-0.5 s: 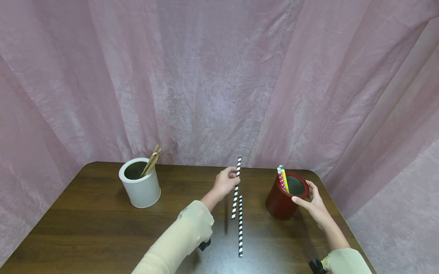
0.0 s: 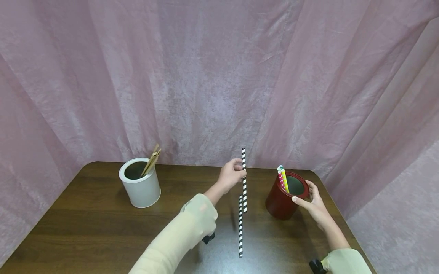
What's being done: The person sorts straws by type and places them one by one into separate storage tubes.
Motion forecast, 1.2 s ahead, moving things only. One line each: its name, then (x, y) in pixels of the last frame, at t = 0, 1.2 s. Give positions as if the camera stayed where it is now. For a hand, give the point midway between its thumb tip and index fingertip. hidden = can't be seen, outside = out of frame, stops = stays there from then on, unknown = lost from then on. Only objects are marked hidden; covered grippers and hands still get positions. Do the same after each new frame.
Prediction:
black and white striped straw: (244, 180) (266, 159)
left hand: (242, 166) (259, 151)

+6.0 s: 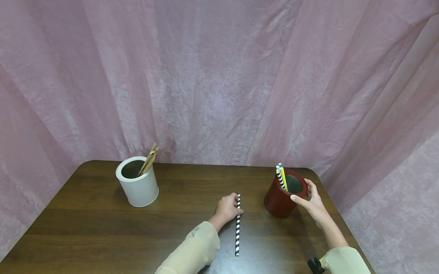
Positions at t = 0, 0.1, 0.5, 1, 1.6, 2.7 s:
black and white striped straw: (238, 225) (238, 225) (236, 225) (237, 220) (242, 206) (254, 179)
left hand: (238, 205) (238, 206) (236, 205) (238, 199) (240, 186) (246, 161)

